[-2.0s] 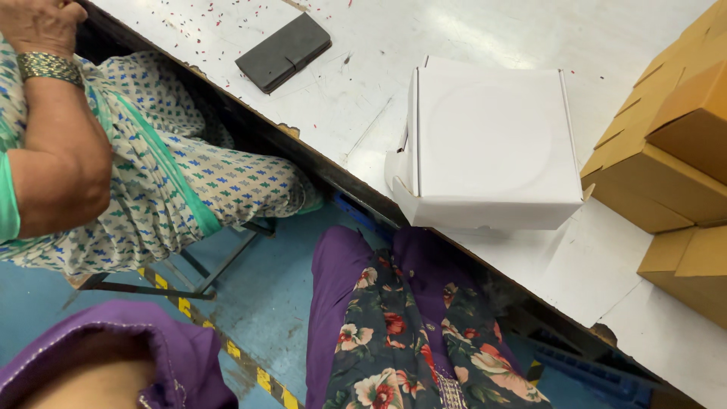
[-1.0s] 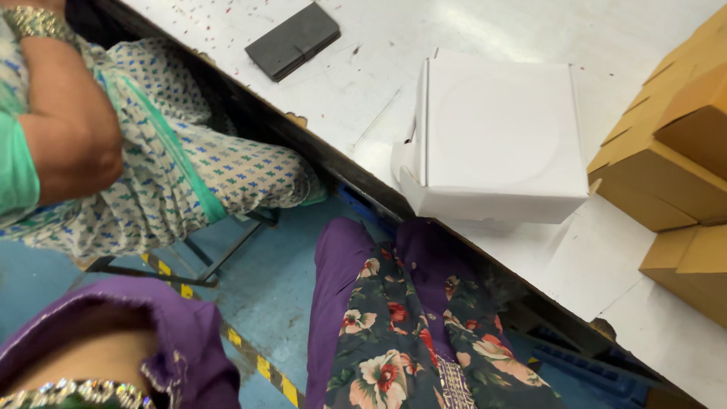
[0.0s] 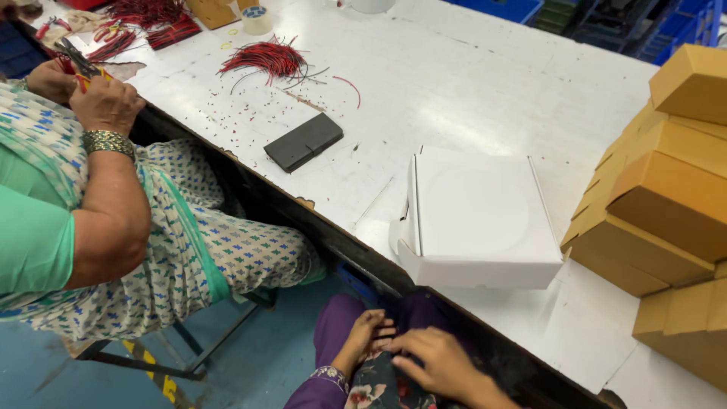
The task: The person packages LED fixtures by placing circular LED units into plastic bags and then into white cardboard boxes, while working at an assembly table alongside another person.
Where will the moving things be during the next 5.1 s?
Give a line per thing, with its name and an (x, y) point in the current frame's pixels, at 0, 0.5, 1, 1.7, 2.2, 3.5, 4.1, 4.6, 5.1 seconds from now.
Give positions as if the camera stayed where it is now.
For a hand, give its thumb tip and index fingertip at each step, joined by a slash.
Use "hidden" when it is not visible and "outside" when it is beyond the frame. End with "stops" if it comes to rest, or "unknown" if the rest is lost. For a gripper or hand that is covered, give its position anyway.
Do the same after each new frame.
left hand: (379, 317)/(383, 315) (393, 337)/(394, 329) stops
right hand: (399, 362)/(399, 349) (418, 332)/(414, 327) stops

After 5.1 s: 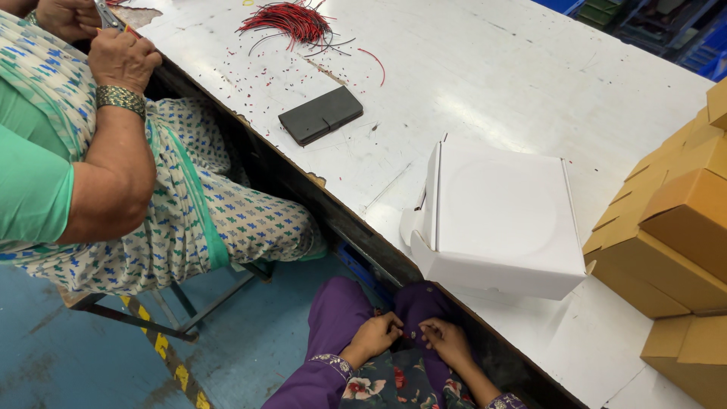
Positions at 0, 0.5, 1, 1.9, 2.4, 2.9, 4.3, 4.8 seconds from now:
stack of clear plastic bags: hidden hidden hidden (411, 61) (411, 61) (388, 56) (538, 252) (540, 253)
left hand: (399, 332)/(399, 325) (399, 332)/(399, 325) (393, 318)/(395, 306) (429, 202)/(406, 161) (433, 108)/(435, 64) (413, 77)/(412, 69) (487, 305)/(513, 294) (471, 310)/(507, 285)
right hand: (425, 330)/(421, 326) (426, 330)/(421, 327) (391, 337)/(388, 321) (473, 291)/(476, 275) (468, 289)/(474, 281) (465, 299)/(470, 295) (520, 292)/(531, 271) (510, 312)/(537, 274)

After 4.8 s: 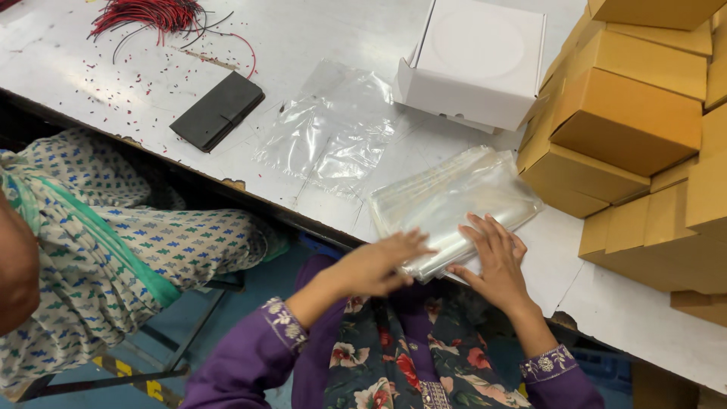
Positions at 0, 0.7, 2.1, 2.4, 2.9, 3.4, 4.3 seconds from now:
single clear plastic bag: (329, 128) (328, 127) hidden (261, 137) (370, 264) (377, 252) (364, 266)
left hand: (409, 282)/(434, 249) (370, 179)/(346, 147) (283, 130)/(286, 132) (275, 151)/(279, 139) (340, 183)/(345, 172) (330, 173)/(321, 160) (305, 235)/(307, 229)
right hand: (447, 270)/(463, 227) (446, 278)/(464, 232) (461, 277)/(471, 258) (472, 300)/(454, 253) (466, 303)/(398, 268) (470, 277)/(454, 271) (445, 288)/(437, 283)

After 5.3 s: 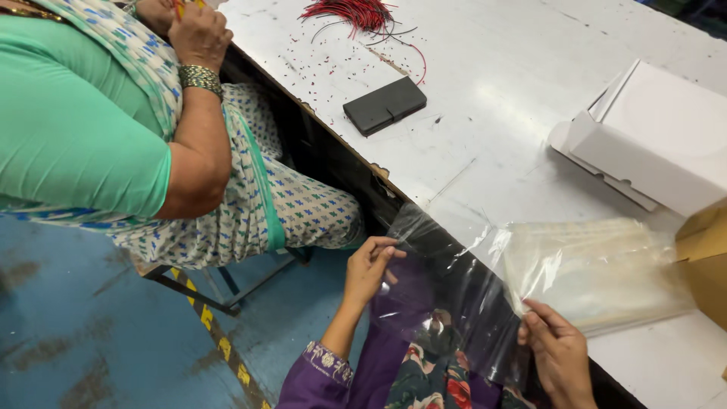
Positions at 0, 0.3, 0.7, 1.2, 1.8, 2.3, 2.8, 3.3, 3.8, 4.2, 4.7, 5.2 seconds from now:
single clear plastic bag: (454, 290) (439, 293) (450, 293) (471, 352) (492, 343) (482, 355) (505, 352) (537, 352) (493, 354) (468, 283) (450, 264) (348, 282)
round white LED fixture: hidden hidden hidden hidden hidden hidden hidden hidden (655, 79) (655, 79) (655, 79) (522, 97)
left hand: (391, 249)/(394, 244) (373, 248)/(378, 244) (396, 260)/(401, 255) (487, 381)/(508, 294) (476, 293)/(462, 298) (460, 313)/(471, 305) (479, 313)/(482, 326) (513, 314)/(501, 321) (491, 344)/(502, 347) (472, 249)/(450, 264) (388, 230)/(385, 253) (306, 263)/(305, 283)
right hand: (532, 317)/(524, 304) (517, 289)/(505, 297) (534, 279)/(514, 295) (484, 347)/(475, 341) (551, 314)/(554, 317) (481, 322)/(479, 312) (471, 352)/(472, 344) (615, 322)/(635, 312) (545, 319)/(559, 309) (518, 258)/(541, 236) (507, 255)/(514, 253) (515, 111)/(528, 90)

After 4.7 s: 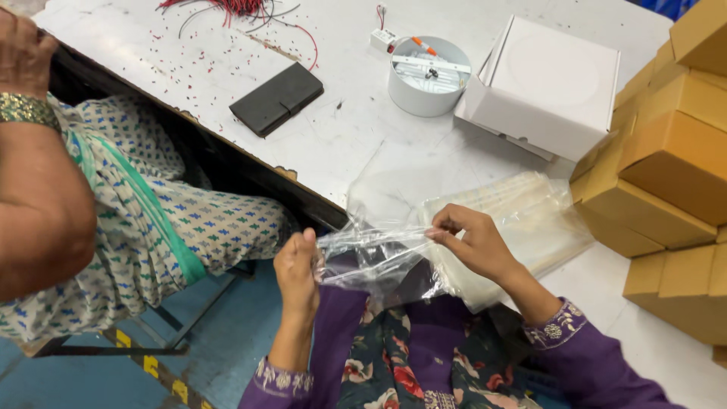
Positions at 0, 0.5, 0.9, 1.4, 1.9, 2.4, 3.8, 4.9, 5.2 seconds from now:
single clear plastic bag: (377, 252) (285, 289) (304, 296) (338, 307) (354, 310) (271, 153) (385, 249) (394, 325) (381, 326)
round white LED fixture: (428, 76) (420, 71) (412, 36) (499, 60) (491, 111) (471, 122) (464, 172) stops
left hand: (308, 231)/(311, 257) (231, 284)/(235, 305) (268, 274)/(269, 296) (304, 279)/(299, 303) (331, 283)/(320, 306) (204, 102)/(201, 83) (425, 181)/(415, 185) (398, 241)/(401, 240) (396, 242)/(397, 240)
right hand: (429, 231)/(436, 227) (419, 79)/(428, 55) (426, 21)/(415, 26) (509, 44)/(481, 40) (495, 98)/(465, 94) (481, 119)/(451, 115) (513, 179)/(506, 164) (415, 323)/(415, 310) (404, 339)/(407, 326)

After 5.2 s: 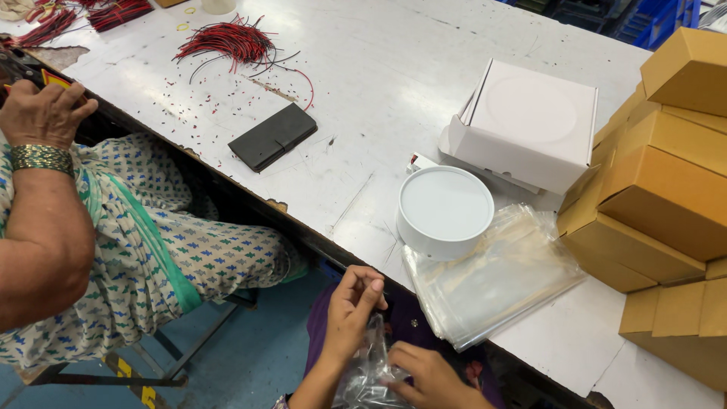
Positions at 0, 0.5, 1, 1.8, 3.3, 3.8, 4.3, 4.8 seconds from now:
single clear plastic bag: (369, 369) (382, 342) (381, 337) (381, 340) (384, 339) (383, 338) (384, 337) (389, 353)
left hand: (378, 282)/(380, 281) (367, 281)/(369, 281) (369, 199)/(372, 210) (383, 213)/(379, 220) (384, 212)/(381, 220) (386, 213)/(381, 219) (388, 216)/(385, 212) (424, 256)/(418, 227)
right hand: (391, 384)/(396, 370) (402, 335)/(402, 332) (396, 338)/(401, 327) (395, 342)/(398, 342) (394, 343)/(401, 344) (395, 344)/(399, 343) (396, 343)/(400, 342) (396, 344)/(394, 335)

